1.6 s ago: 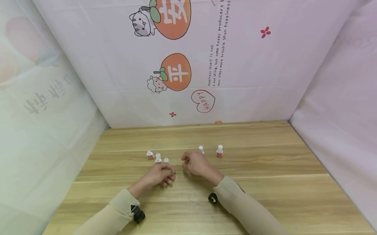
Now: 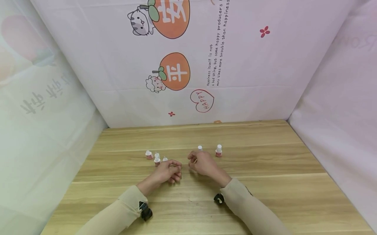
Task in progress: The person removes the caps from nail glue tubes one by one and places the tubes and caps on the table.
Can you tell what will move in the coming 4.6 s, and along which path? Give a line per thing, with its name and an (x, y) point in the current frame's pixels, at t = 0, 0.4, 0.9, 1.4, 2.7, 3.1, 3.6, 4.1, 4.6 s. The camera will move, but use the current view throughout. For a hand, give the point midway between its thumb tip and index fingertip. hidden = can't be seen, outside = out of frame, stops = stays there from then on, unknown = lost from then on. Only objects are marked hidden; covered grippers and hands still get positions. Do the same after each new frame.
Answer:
small nail glue bottle with pink label: (200, 153) (200, 153) (200, 153) (200, 153) (198, 155) (194, 158) (190, 160) (188, 162) (187, 162)
white nail glue cap with brush: (200, 148) (200, 148) (200, 148) (200, 148) (199, 149) (194, 152) (191, 155) stops
left hand: (185, 167) (186, 167) (187, 166) (187, 166) (191, 164) stops
right hand: (192, 162) (195, 162) (201, 160) (206, 155) (201, 150) (197, 153) (194, 156) (192, 157) (191, 157)

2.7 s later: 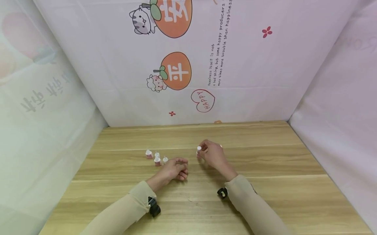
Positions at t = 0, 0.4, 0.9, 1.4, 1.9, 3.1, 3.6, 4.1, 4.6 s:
small nail glue bottle with pink label: (199, 155) (195, 158) (191, 160) (189, 162) stops
white nail glue cap with brush: (199, 149) (195, 152) (191, 154) stops
right hand: (202, 150) (198, 153) (194, 156) stops

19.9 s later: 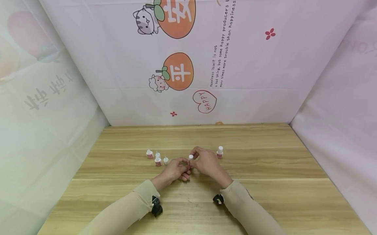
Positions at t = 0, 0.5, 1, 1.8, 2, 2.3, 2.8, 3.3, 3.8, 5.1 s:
small nail glue bottle with pink label: (190, 164) (190, 164) (190, 164) (190, 164) (190, 164) (190, 164) (190, 164) (190, 165) (190, 165) (181, 166)
left hand: (194, 166) (194, 166) (194, 166) (194, 166) (194, 166) (194, 166) (194, 166) (194, 166) (193, 166) (184, 169)

